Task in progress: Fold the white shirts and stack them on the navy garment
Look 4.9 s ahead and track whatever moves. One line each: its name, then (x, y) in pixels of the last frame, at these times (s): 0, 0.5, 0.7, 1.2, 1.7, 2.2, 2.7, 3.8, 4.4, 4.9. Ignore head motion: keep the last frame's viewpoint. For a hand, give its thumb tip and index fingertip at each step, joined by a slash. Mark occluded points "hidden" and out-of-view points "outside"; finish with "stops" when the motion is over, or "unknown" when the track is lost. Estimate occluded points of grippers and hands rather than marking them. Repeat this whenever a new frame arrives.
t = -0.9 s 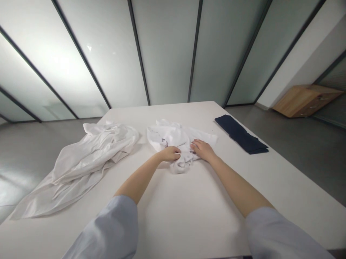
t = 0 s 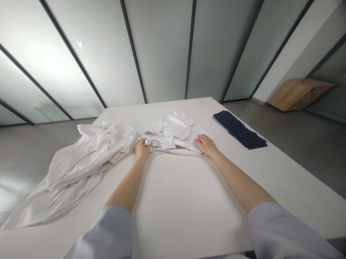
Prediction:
white button-up shirt: (173, 135) (176, 135) (175, 135) (176, 137) (174, 137) (179, 148) (184, 151) (180, 153) (177, 161) (173, 165)
left hand: (146, 146)/(148, 141) (166, 153)/(164, 140) (163, 152)/(164, 144) (163, 147)/(162, 149) (142, 139)/(131, 132) (165, 148)/(164, 147) (158, 147)/(160, 142) (172, 160)/(170, 149) (162, 148)/(159, 142) (155, 130)/(155, 131)
right hand: (195, 140)/(196, 144) (191, 147)/(194, 141) (190, 149)/(193, 143) (192, 142)/(192, 139) (202, 140)/(206, 140) (185, 149)/(187, 153) (203, 146)/(204, 140) (213, 123)/(212, 122) (193, 143)/(196, 141) (178, 130)/(178, 130)

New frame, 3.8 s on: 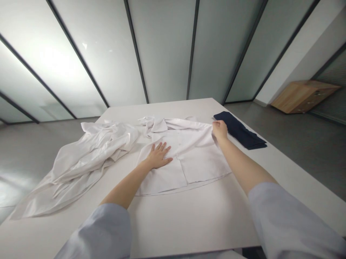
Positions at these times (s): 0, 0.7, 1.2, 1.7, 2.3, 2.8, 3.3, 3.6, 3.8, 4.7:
white button-up shirt: (180, 153) (176, 160) (173, 164) (174, 165) (177, 166) (176, 171) (175, 167) (176, 163) (176, 162) (176, 160)
left hand: (171, 159)/(170, 148) (162, 147)/(160, 141) (155, 129)/(155, 130) unknown
right hand: (213, 123)/(212, 123) (193, 143)/(196, 141) (179, 130)/(178, 130) unknown

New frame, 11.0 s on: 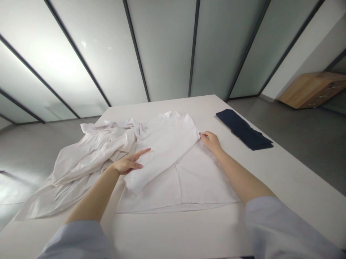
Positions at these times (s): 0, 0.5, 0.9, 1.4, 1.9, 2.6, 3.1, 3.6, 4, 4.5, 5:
white button-up shirt: (176, 158) (175, 159) (176, 160) (177, 162) (178, 167) (178, 164) stops
left hand: (142, 167)/(149, 151) (153, 149)/(154, 143) (164, 145)/(162, 139) (164, 147)/(163, 139) (165, 149)/(164, 141) (165, 148)/(164, 140) (165, 147)/(163, 140) (164, 146)/(164, 140) (165, 146)/(164, 139) (167, 146)/(166, 139) (138, 133)/(138, 130)
right hand: (201, 136)/(199, 138) (201, 136)/(199, 138) (202, 135)/(200, 137) (196, 140)/(197, 139) (195, 126)/(196, 129) (196, 124)/(200, 128) (201, 128)/(205, 133) (200, 127)/(201, 126) (190, 132)/(193, 127) (186, 141)/(189, 134) (186, 141)/(189, 134)

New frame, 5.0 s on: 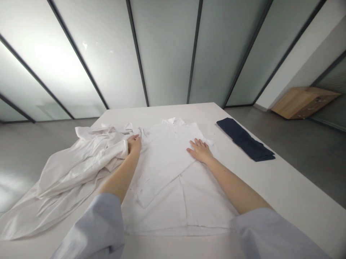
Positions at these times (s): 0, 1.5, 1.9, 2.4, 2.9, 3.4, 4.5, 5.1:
left hand: (138, 139)/(138, 136) (162, 148)/(165, 141) (160, 148)/(164, 145) (159, 148)/(163, 142) (150, 144)/(155, 141) (142, 140)/(141, 134) (152, 132)/(149, 132) (155, 132)/(153, 130)
right hand: (187, 149)/(190, 142) (191, 131)/(186, 129) (205, 136)/(215, 128) (200, 128)/(200, 127) (222, 150)/(224, 145) (213, 163)/(210, 164) (213, 152)/(211, 156) (208, 157)/(206, 155)

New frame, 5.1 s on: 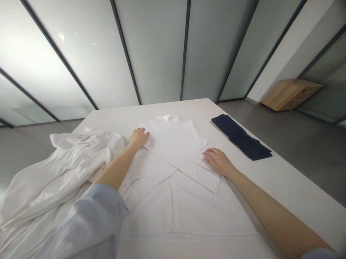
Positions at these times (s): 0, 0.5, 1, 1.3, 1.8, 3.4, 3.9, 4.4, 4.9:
white button-up shirt: (170, 173) (171, 170) (174, 172) (173, 176) (173, 181) (175, 194) (175, 198) (175, 199) (174, 193)
left hand: (147, 133)/(144, 131) (150, 144)/(145, 137) (148, 152)/(147, 147) (148, 156)/(149, 148) (147, 161)/(149, 152) (154, 134)/(155, 133) (151, 142)/(155, 140) (162, 146)/(156, 138) (167, 156)/(159, 146)
right hand: (205, 158)/(202, 155) (204, 158)/(202, 155) (204, 158)/(204, 155) (203, 156)/(205, 155) (187, 151)/(187, 142) (179, 133)/(178, 132) (183, 135)/(180, 134) (171, 145)/(173, 137) (171, 141)/(174, 134)

